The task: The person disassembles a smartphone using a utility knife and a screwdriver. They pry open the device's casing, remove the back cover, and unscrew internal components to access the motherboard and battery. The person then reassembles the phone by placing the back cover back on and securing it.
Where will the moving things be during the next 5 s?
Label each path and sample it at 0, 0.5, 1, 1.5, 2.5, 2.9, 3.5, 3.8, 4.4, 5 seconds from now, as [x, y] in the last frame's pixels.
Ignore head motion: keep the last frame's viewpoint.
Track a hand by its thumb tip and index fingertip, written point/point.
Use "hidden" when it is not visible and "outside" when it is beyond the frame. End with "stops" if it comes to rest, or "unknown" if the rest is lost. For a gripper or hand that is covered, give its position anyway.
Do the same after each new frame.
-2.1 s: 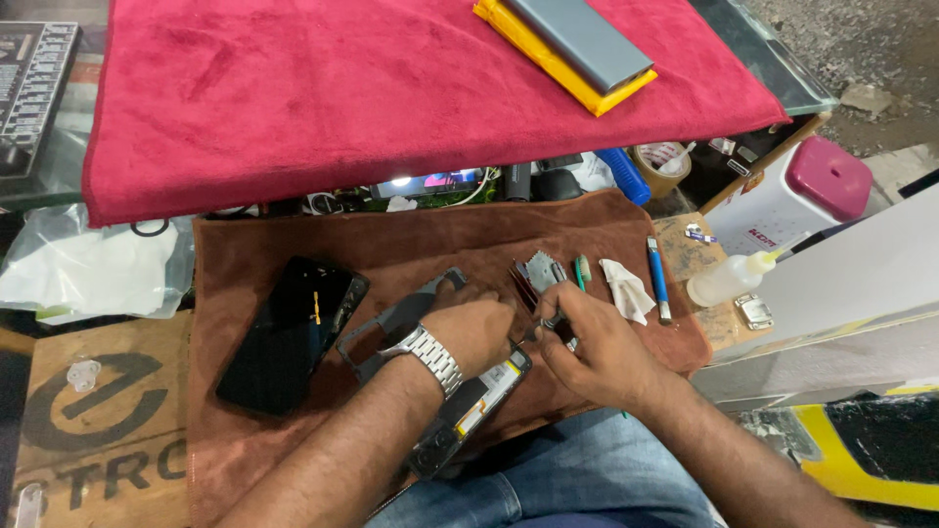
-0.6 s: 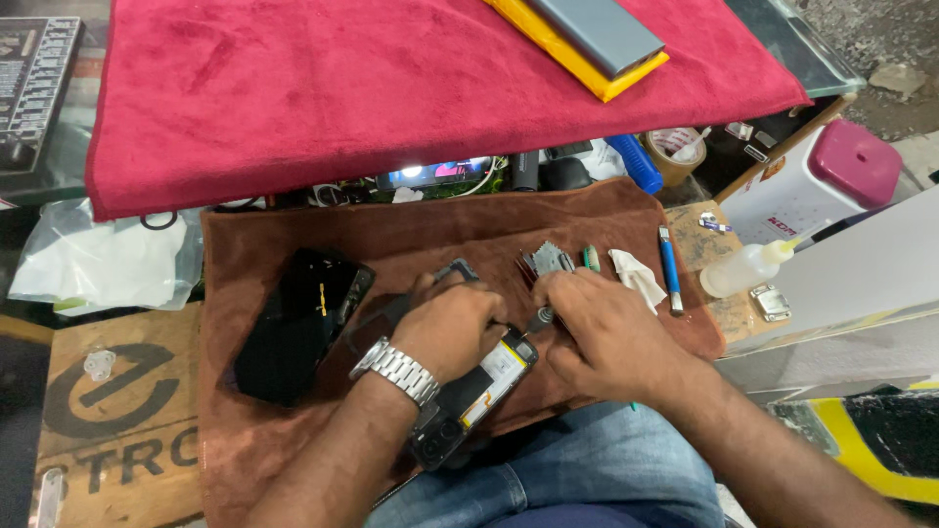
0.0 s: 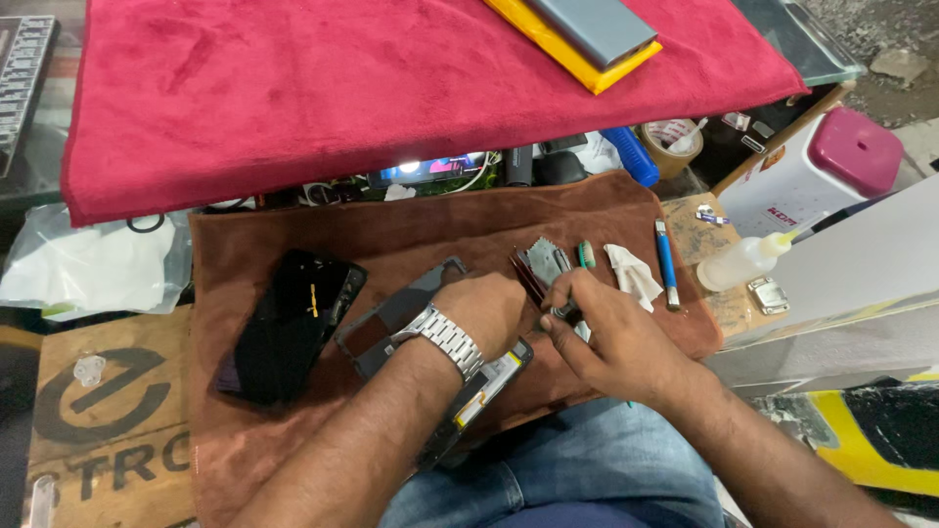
grey precision screwdriver: [558, 314] [561, 327] [541, 325] [545, 341] [553, 338] [551, 339] [544, 343] [541, 345] [547, 339] [535, 345]
opened smartphone with exposed battery: [478, 393] [480, 390] [479, 390] [456, 389] [482, 391] [476, 393] [472, 398] stops
left hand: [506, 325]/[502, 320] [505, 327]/[502, 325] [515, 328]/[508, 325] [434, 293]/[433, 270] [523, 324]/[517, 325] [526, 344]/[520, 329] [520, 341]/[513, 326] [519, 338]/[516, 322] [517, 327]/[518, 316] [525, 337]/[519, 327]
right hand: [548, 326]/[558, 310] [552, 341]/[561, 323] [534, 338]/[543, 323] [565, 364]/[551, 328] [554, 354]/[552, 332] [553, 356]/[551, 335] [554, 357]/[552, 336] [554, 358]/[551, 338] [559, 352]/[565, 335] [534, 355]/[545, 341]

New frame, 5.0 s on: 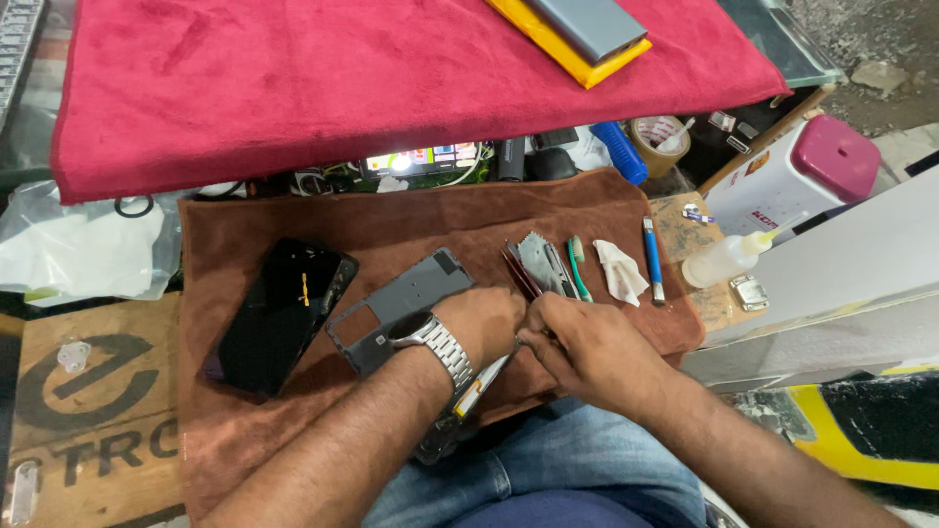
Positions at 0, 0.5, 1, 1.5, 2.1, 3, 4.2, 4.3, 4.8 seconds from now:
grey precision screwdriver: [528, 336] [533, 338] [533, 338] [535, 335] [536, 320] [593, 316] hidden hidden [475, 266]
opened smartphone with exposed battery: [467, 392] [460, 386] [470, 386] [468, 387] [461, 372] hidden [461, 368] [462, 369] [482, 361]
left hand: [517, 330]/[512, 321] [473, 307]/[460, 298] [501, 330]/[502, 315] [513, 297]/[503, 295] [460, 301]/[458, 283] [507, 343]/[504, 336] [490, 414]/[452, 330] [491, 415]/[456, 331] [487, 364]/[483, 327]
right hand: [528, 346]/[538, 331] [536, 357]/[530, 335] [562, 357]/[536, 326] [541, 364]/[533, 326] [532, 331]/[540, 309] [591, 302]/[602, 291] [521, 354]/[522, 340] [523, 356]/[520, 341] [462, 281]/[457, 266]

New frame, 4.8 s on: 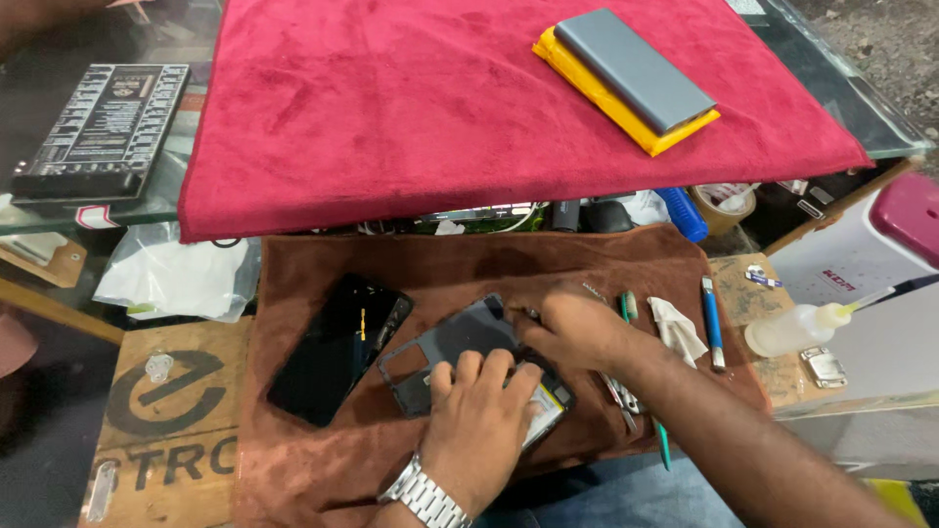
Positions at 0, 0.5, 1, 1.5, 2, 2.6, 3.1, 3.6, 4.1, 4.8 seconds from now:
grey precision screwdriver: [530, 314] [625, 321] [620, 329] [626, 326] [550, 348] hidden hidden hidden hidden [559, 361]
opened smartphone with exposed battery: [531, 411] [520, 414] [510, 418] [510, 418] [533, 401] [525, 374] [525, 374] [525, 374] [525, 374] [523, 382]
left hand: [537, 415]/[534, 376] [571, 398]/[566, 402] [520, 356]/[512, 348] [450, 440]/[428, 397] [519, 464]/[478, 376] [466, 288]/[457, 260] [488, 260]/[485, 207] [523, 258]/[528, 209] [521, 248]/[517, 205] [500, 390]/[495, 374]
right hand: [516, 328]/[512, 312] [604, 325]/[619, 299] [607, 338]/[628, 289] [604, 335]/[642, 282] [532, 366]/[568, 300] [510, 394]/[496, 356] [503, 379]/[506, 354] [520, 398]/[502, 357] [534, 401]/[507, 358] [568, 381]/[583, 347]

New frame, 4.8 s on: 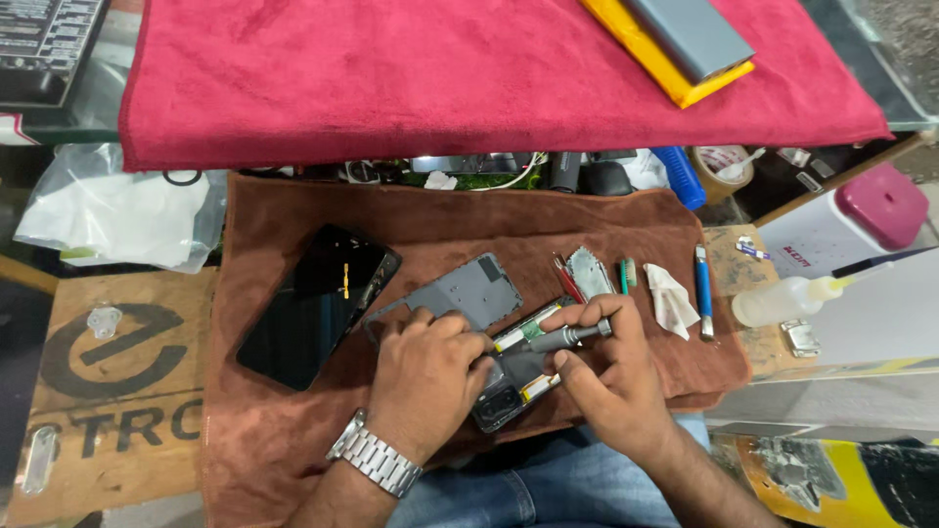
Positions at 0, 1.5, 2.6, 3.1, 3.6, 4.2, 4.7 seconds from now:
grey precision screwdriver: [558, 339] [500, 359] [454, 364] [495, 349] [489, 371] [473, 385] [458, 397]
opened smartphone with exposed battery: [527, 364] [511, 383] [494, 389] [499, 385] [505, 382] [512, 375] [504, 379]
left hand: [492, 368]/[486, 350] [441, 398]/[437, 375] [447, 400]/[437, 358] [450, 366]/[443, 357] [434, 344]/[438, 312] [438, 404]/[442, 376] [431, 396]/[443, 372]
right hand: [565, 361]/[585, 325] [483, 374]/[494, 352] [464, 388]/[466, 353] [493, 361]/[506, 340] [468, 382]/[480, 368] [470, 418]/[429, 391] [492, 415]/[452, 376]

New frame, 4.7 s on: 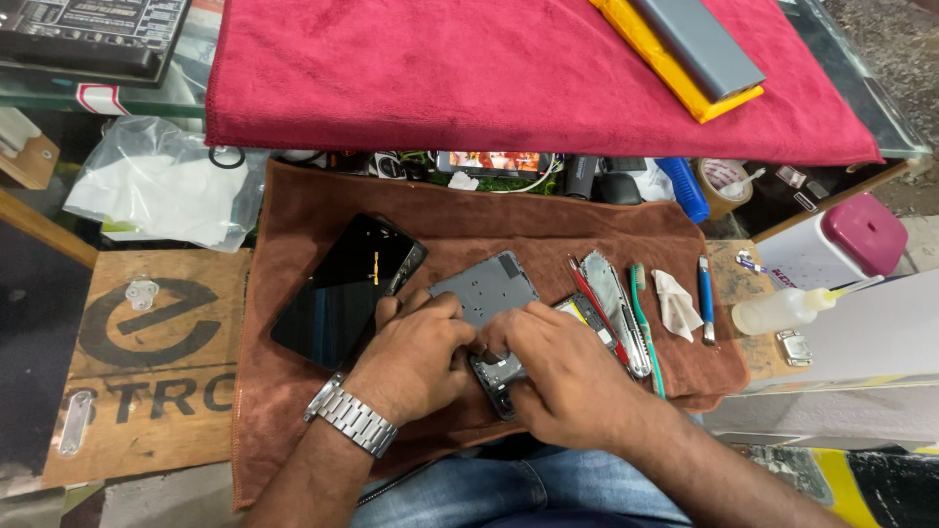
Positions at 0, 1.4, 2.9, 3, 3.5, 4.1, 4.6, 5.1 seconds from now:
grey precision screwdriver: [499, 367] [497, 365] [564, 351] [564, 350] [555, 335] [623, 328] [673, 291] hidden
opened smartphone with exposed battery: [538, 355] [539, 351] [536, 358] [536, 358] [533, 359] [555, 346] stops
left hand: [462, 373]/[472, 353] [489, 386]/[497, 374] [464, 308]/[468, 307] [464, 308]/[467, 310] [506, 379]/[493, 357] [538, 401]/[529, 361] [545, 399]/[532, 361] [547, 375]/[530, 352]
right hand: [528, 386]/[495, 347] [527, 388]/[515, 364] [561, 369]/[569, 352] [562, 369]/[569, 353] [550, 346]/[560, 328] [623, 317]/[636, 299] [650, 292]/[685, 270] [627, 288]/[632, 270]

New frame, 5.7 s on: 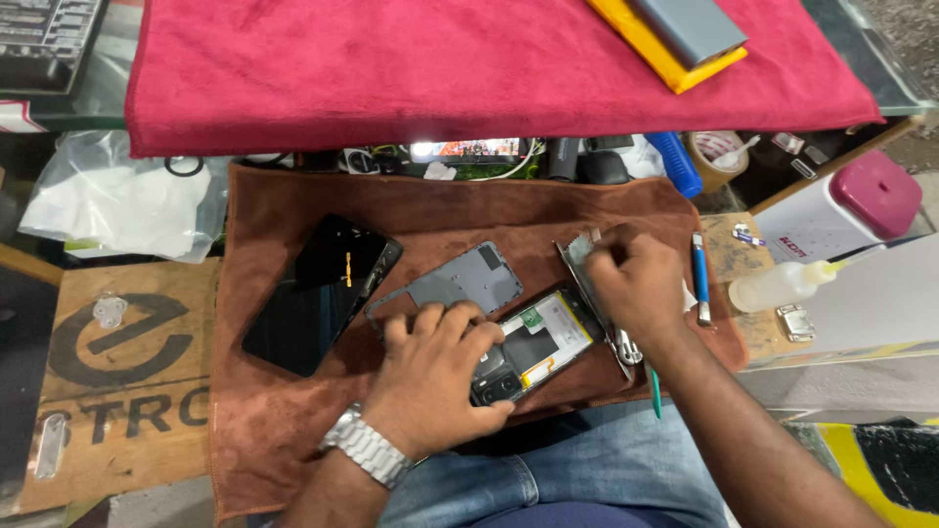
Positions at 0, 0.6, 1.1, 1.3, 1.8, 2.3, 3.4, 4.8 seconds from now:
red tweezers: [591, 261] [527, 354] [524, 355] [564, 348] [560, 349] [562, 349] [563, 331] [566, 332]
left hand: [503, 412]/[496, 334] [485, 436]/[491, 337] [486, 438]/[488, 341] [486, 436]/[488, 339] [485, 426]/[490, 333] [500, 420]/[495, 338] [505, 407]/[496, 357] [505, 405]/[492, 354]
right hand: [599, 246]/[596, 245] [547, 366]/[527, 346] [542, 369]/[524, 345] [544, 377]/[521, 348] [540, 370]/[520, 349] [537, 375]/[523, 352] [537, 370]/[515, 348] [539, 378]/[516, 356]

